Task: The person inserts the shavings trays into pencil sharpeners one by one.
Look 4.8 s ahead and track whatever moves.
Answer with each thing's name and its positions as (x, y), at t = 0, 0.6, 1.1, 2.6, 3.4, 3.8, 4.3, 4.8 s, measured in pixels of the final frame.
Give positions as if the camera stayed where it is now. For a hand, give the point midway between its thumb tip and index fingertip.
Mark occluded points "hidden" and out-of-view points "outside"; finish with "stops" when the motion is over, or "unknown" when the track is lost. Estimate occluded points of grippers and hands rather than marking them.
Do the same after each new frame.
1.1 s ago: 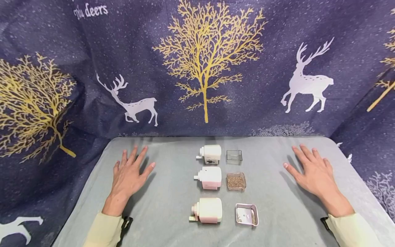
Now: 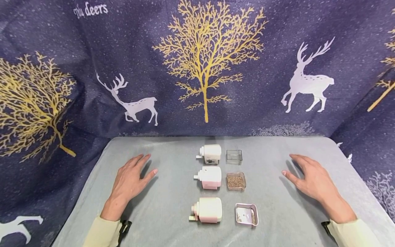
left hand: (151, 163) (153, 167) (159, 170) (184, 188) (196, 202) (202, 208) (205, 210) (205, 209)
right hand: (287, 164) (284, 168) (280, 172) (259, 189) (250, 207) (248, 213) (249, 217) (248, 220)

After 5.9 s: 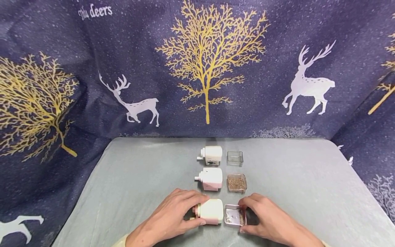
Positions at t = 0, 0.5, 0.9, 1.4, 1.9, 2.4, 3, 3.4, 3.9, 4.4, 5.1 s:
pink translucent shavings tray: (235, 215) (234, 216) (232, 216) (230, 216) (229, 215) (228, 215) (226, 215) (226, 215) (225, 215) (224, 215) hidden
right hand: (238, 221) (236, 221) (234, 221) (231, 221) (229, 220) (228, 220) (224, 218) (222, 219) (221, 219) (218, 219) (216, 218)

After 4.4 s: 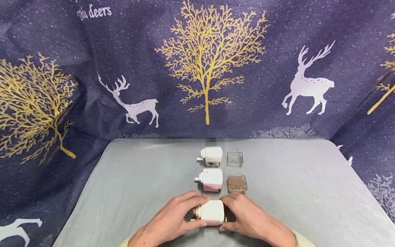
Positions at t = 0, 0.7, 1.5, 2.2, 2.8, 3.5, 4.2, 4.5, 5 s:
left hand: (208, 213) (208, 213) (207, 213) (208, 214) (208, 214) (208, 213) (203, 203) (200, 196) (198, 185)
right hand: (218, 220) (217, 219) (217, 219) (217, 220) (216, 221) (219, 215) (232, 197) (239, 190) (241, 186)

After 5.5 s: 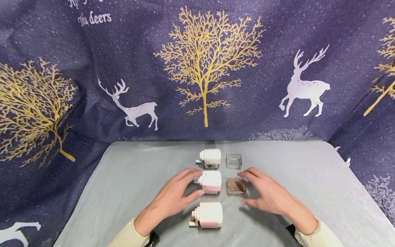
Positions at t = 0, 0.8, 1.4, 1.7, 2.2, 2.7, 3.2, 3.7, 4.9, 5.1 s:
clear tray full of brown shavings: (236, 185) (236, 185) (236, 186) (235, 186) (231, 185) (227, 184) stops
right hand: (239, 188) (239, 187) (240, 186) (239, 187) (235, 186) (229, 186) (226, 187) (222, 187) (220, 190) (219, 190)

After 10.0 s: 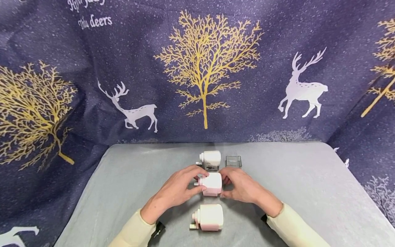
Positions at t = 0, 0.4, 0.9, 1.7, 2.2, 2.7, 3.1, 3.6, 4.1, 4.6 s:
left hand: (207, 183) (206, 181) (205, 173) (203, 165) (204, 160) (206, 156) stops
right hand: (219, 190) (223, 184) (227, 177) (233, 169) (236, 164) (238, 162) (237, 163) (237, 163) (236, 164) (233, 164)

